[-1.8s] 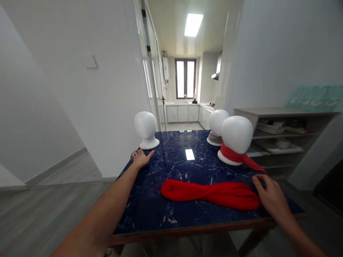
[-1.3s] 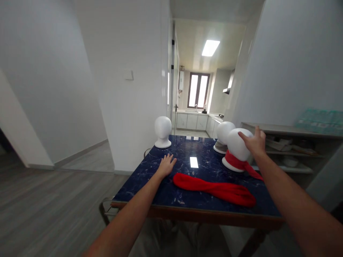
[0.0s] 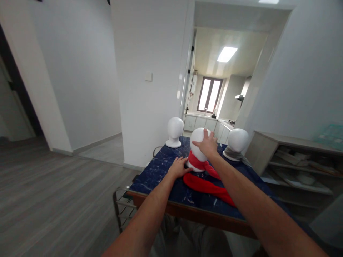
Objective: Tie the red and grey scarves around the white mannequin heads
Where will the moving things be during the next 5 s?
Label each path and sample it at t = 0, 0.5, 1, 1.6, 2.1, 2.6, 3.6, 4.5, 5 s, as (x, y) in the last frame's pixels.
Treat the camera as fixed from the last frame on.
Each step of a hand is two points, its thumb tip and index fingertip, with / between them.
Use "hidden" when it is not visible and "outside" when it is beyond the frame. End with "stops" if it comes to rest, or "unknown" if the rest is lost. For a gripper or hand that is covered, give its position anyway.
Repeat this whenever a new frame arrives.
white mannequin head: (199, 148) (199, 148) (199, 148) (199, 148) (199, 148) (199, 148) (199, 149) (177, 142) (167, 138)
light red thin scarf: (200, 165) (203, 166) (204, 167) (215, 172) (250, 200) (237, 197) (212, 191) stops
left hand: (192, 169)/(189, 159) (192, 168)/(189, 158) (192, 168)/(188, 158) (192, 168)/(188, 158) (189, 165)/(185, 156) (186, 162)/(184, 156) (195, 168)/(189, 153) unknown
right hand: (191, 139)/(203, 128) (211, 161)/(210, 160) (207, 166)/(208, 166) (237, 187)/(239, 188) (338, 213)/(326, 207) unknown

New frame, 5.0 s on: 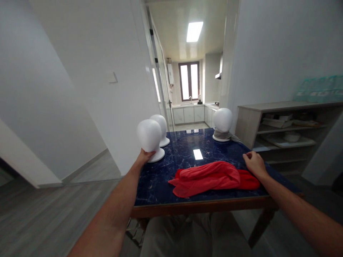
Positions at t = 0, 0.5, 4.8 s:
white mannequin head: (222, 124) (222, 124) (190, 139)
grey scarf: (223, 135) (223, 135) (212, 152)
left hand: (157, 150)/(148, 143) (155, 159)/(146, 155) (191, 163)/(182, 150)
right hand: (244, 154)/(246, 157) (244, 154)/(246, 156) (195, 155)/(197, 149)

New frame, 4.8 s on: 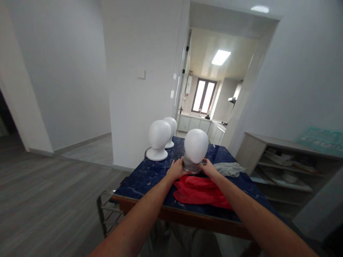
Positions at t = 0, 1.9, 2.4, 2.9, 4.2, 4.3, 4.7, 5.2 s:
white mannequin head: (196, 150) (196, 149) (196, 149) (196, 149) (196, 147) (196, 144) (170, 144) (145, 153)
grey scarf: (214, 168) (253, 191) (254, 187) (259, 204) (228, 189) stops
left hand: (190, 173)/(185, 157) (188, 173)/(185, 158) (175, 161)/(175, 154) (178, 164)/(180, 155) (197, 163)/(189, 151) (197, 161)/(189, 147) (170, 165)/(166, 154) (146, 170)/(143, 162)

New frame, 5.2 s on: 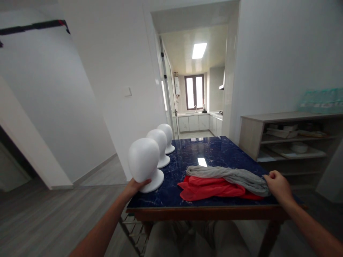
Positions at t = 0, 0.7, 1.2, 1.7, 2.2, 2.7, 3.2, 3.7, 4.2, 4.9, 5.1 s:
dark red knit scarf: (250, 195) (250, 195) (251, 191) (216, 161) (190, 139) (190, 143) stops
light red thin scarf: (210, 188) (210, 188) (222, 179) (200, 161) (185, 149) (184, 153) stops
grey scarf: (230, 176) (230, 176) (234, 171) (197, 158) (175, 150) stops
left hand: (151, 178)/(147, 172) (181, 206)/(184, 181) (214, 181)/(218, 175) unknown
right hand: (265, 175)/(270, 178) (264, 170)/(269, 177) (264, 171)/(268, 178) (263, 172)/(268, 180) (260, 171)/(264, 178) (238, 171)/(241, 167) (234, 169)/(237, 164) stops

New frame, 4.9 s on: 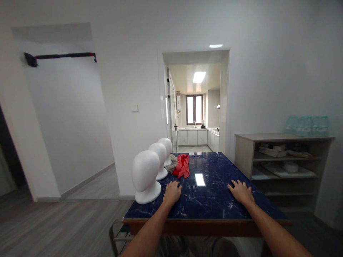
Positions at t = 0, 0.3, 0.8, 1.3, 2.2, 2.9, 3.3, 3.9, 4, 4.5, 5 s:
white mannequin head: (146, 175) (146, 175) (145, 175) (150, 174) (200, 166) stops
light red thin scarf: (182, 167) (182, 167) (182, 167) (182, 167) (182, 167) (182, 167) (183, 165) (173, 155) (165, 169) (177, 181) (200, 184)
left hand: (180, 186)/(179, 182) (174, 194)/(175, 193) (149, 190)/(139, 180) (157, 188)/(146, 179) (204, 182)/(196, 172) (184, 173)/(181, 168) (183, 165)/(182, 161) (167, 133)/(165, 129) (167, 138)/(167, 130) (182, 156)/(191, 148) (200, 158)/(214, 151)
right hand: (229, 185)/(232, 181) (229, 185)/(232, 181) (228, 185)/(232, 181) (228, 185)/(232, 181) (229, 184)/(232, 181) (229, 185)/(233, 181) (229, 185)/(233, 181) (229, 186)/(232, 181) (230, 185)/(232, 182) (199, 182)/(203, 168) (197, 197)/(189, 194)

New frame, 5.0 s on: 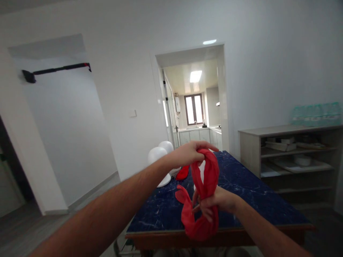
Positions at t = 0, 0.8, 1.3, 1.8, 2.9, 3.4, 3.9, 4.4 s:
light red thin scarf: (205, 193) (220, 141) (218, 181) (216, 190) (204, 191) (202, 189) (200, 191) (203, 191)
left hand: (202, 162)/(218, 153) (188, 140)/(188, 138) (184, 178)/(187, 174) (207, 196)/(211, 188) (207, 194)/(207, 187) (208, 193)/(207, 184) (206, 192)/(204, 188) (207, 188)/(205, 187)
right hand: (203, 207)/(195, 203) (223, 142)/(224, 144) (211, 174)/(213, 176) (210, 177)/(212, 178) (208, 190)/(205, 191) (205, 191)/(204, 190) (211, 191)/(210, 186) (213, 189)/(208, 190)

